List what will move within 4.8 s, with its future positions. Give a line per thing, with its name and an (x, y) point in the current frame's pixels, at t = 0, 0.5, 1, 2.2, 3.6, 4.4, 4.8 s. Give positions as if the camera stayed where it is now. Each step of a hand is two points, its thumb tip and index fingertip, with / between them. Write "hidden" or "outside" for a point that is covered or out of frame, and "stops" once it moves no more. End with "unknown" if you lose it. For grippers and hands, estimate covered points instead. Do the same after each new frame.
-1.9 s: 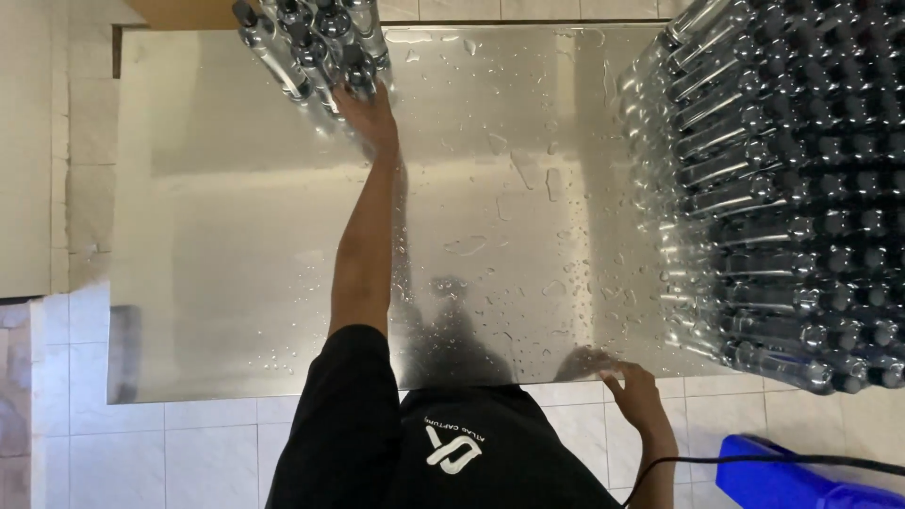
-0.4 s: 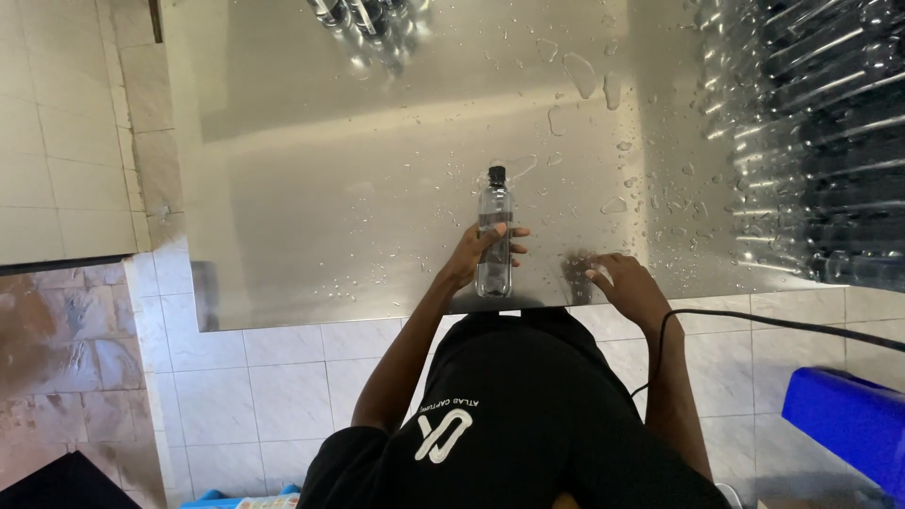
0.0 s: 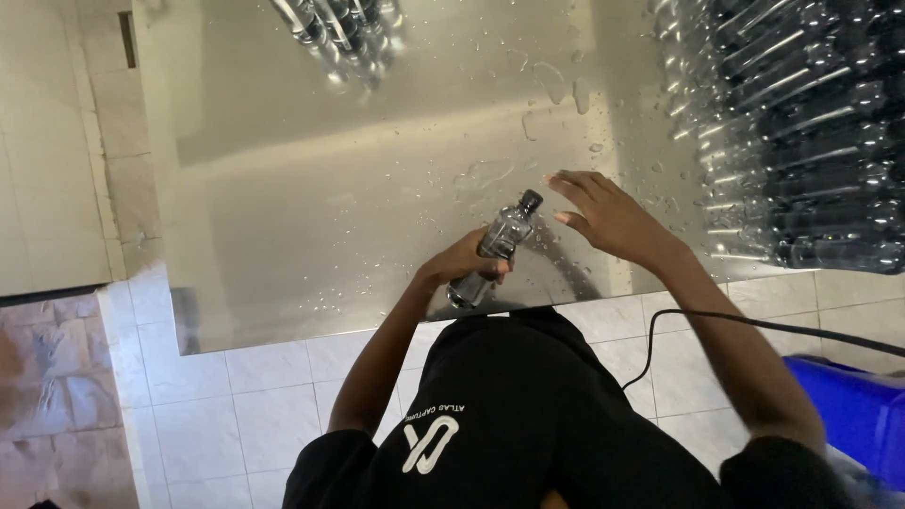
clear plastic bottle with black cap: (495, 250) (529, 255) (547, 256) (640, 201) (781, 63) hidden hidden
clear plastic bottle with black cap: hidden hidden hidden hidden hidden outside (375, 110)
left hand: (511, 269)/(514, 247) (546, 282)/(542, 239) (569, 281)/(568, 241) (628, 202)/(668, 188) (406, 162)/(383, 138) outside (356, 95)/(371, 92)
right hand: (555, 219)/(546, 189) (586, 212)/(610, 250) (608, 241)/(607, 228) (699, 190)/(692, 212) (803, 60)/(823, 24) (635, 278)/(640, 274) (607, 240)/(609, 237)

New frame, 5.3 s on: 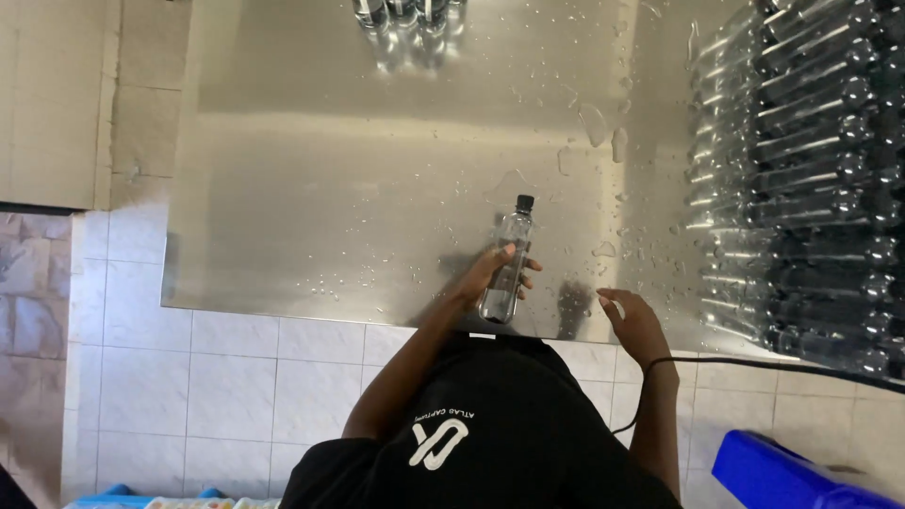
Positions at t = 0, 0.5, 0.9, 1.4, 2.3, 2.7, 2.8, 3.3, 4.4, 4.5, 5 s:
clear plastic bottle with black cap: (508, 262) (507, 248) (507, 250) (506, 281) (499, 274) (499, 281) (498, 288) (514, 281) (797, 249) (806, 244) hidden
left hand: (513, 243)/(532, 255) (517, 231)/(533, 236) (516, 246)/(527, 232) (513, 311)/(532, 274) (517, 305)/(520, 262) (517, 306)/(527, 276) (512, 313)/(529, 288) (533, 314)/(541, 284) (609, 241)/(613, 205) (578, 224)/(571, 199) (451, 150)/(430, 126)
right hand: (599, 299)/(599, 297) (594, 302)/(592, 298) (584, 291)/(582, 286) (572, 263)/(560, 235) (569, 270)/(554, 232) (564, 238)/(570, 257) (556, 256)/(563, 244) (582, 242)/(598, 268) (820, 248)/(837, 253) (832, 242)/(851, 244) (836, 267)/(846, 263)

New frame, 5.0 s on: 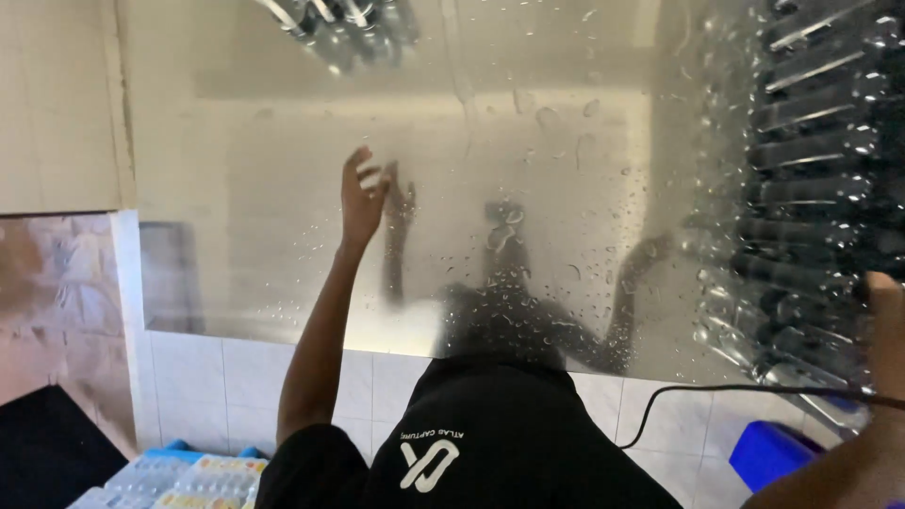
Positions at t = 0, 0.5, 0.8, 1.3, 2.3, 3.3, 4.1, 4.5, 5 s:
clear plastic bottle with black cap: (290, 14) outside outside (354, 245) (420, 322) (419, 345) (354, 424) (437, 299) (509, 331)
left hand: (387, 174)/(365, 148) outside outside (365, 217)/(385, 208) (451, 303)/(464, 295) (441, 363)/(443, 312) (381, 410)/(418, 405) (442, 313)/(447, 279) (516, 329)/(533, 297)
right hand: (824, 311)/(839, 306) (594, 287)/(594, 281) (591, 353)/(602, 347) (526, 323)/(536, 310) (520, 354)/(525, 339) (480, 299)/(505, 329) (420, 373)/(441, 348) (489, 260)/(500, 278) (563, 329)/(563, 319)

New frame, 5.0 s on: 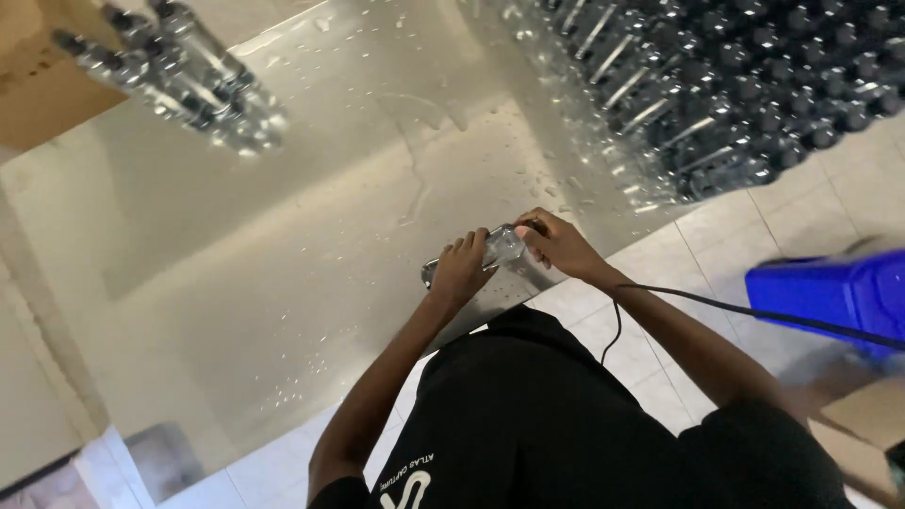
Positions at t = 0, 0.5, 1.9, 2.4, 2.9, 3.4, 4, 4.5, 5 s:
clear plastic bottle with black cap: (478, 254) (652, 152) hidden hidden hidden hidden hidden hidden hidden
clear plastic bottle with black cap: hidden (190, 89) (145, 79) (184, 112) (334, 209) (375, 227) (371, 189) stops
left hand: (492, 271)/(487, 236) (490, 255)/(477, 221) (188, 103)/(129, 91) (209, 142)/(175, 130) (338, 246)/(303, 233) (393, 262)/(357, 249) (399, 248)/(366, 231) stops
right hand: (517, 227)/(516, 228) (662, 144)/(677, 137) (555, 252)/(557, 243) (543, 253)/(543, 244) (533, 265)/(522, 260) (620, 155)/(613, 142) (588, 102)/(585, 91) (606, 112)/(600, 101) (592, 96)/(584, 76)

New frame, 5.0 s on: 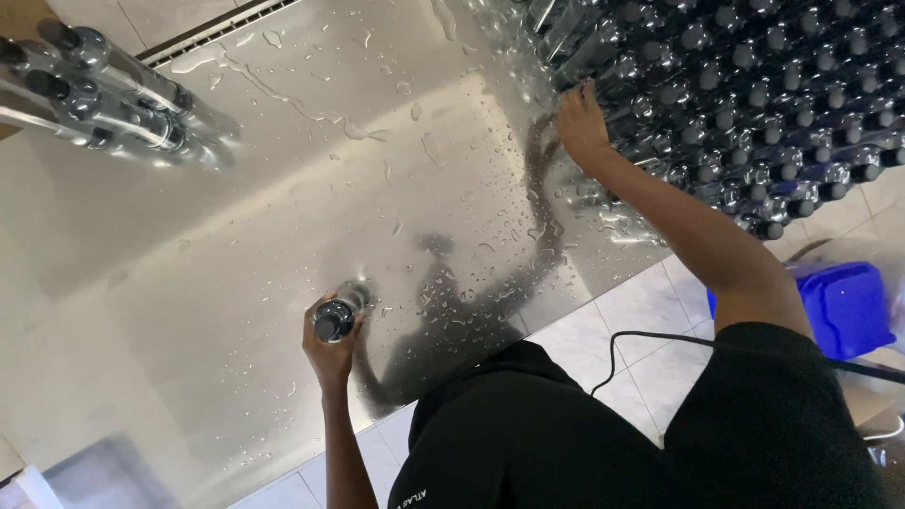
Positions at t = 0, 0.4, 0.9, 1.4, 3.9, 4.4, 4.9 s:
right hand: (576, 133)/(568, 110) (572, 125)/(570, 108) (552, 98)/(556, 71) (543, 67)/(543, 39) unknown

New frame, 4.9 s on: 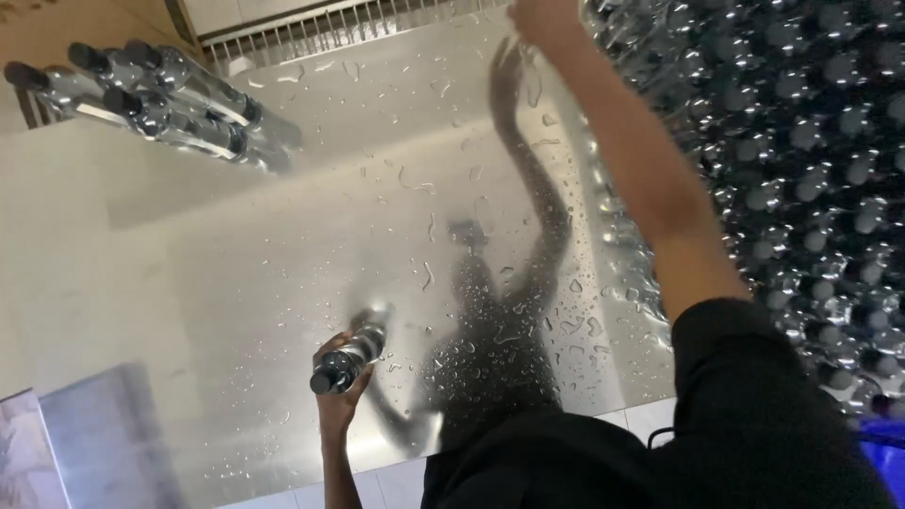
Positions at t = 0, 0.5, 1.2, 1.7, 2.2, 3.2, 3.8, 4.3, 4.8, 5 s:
clear plastic bottle with black cap: (348, 359) (346, 330) (360, 390) (352, 429) (369, 454) (399, 450) (436, 455) (443, 508) (529, 392) (567, 399)
left hand: (373, 366)/(343, 339) (360, 337)/(361, 317) (376, 409)/(372, 375) (376, 483)/(365, 413) (387, 498)/(380, 434) (402, 458)/(401, 408) (431, 499)/(436, 439) outside (529, 387)/(547, 389) (541, 390)/(570, 378)

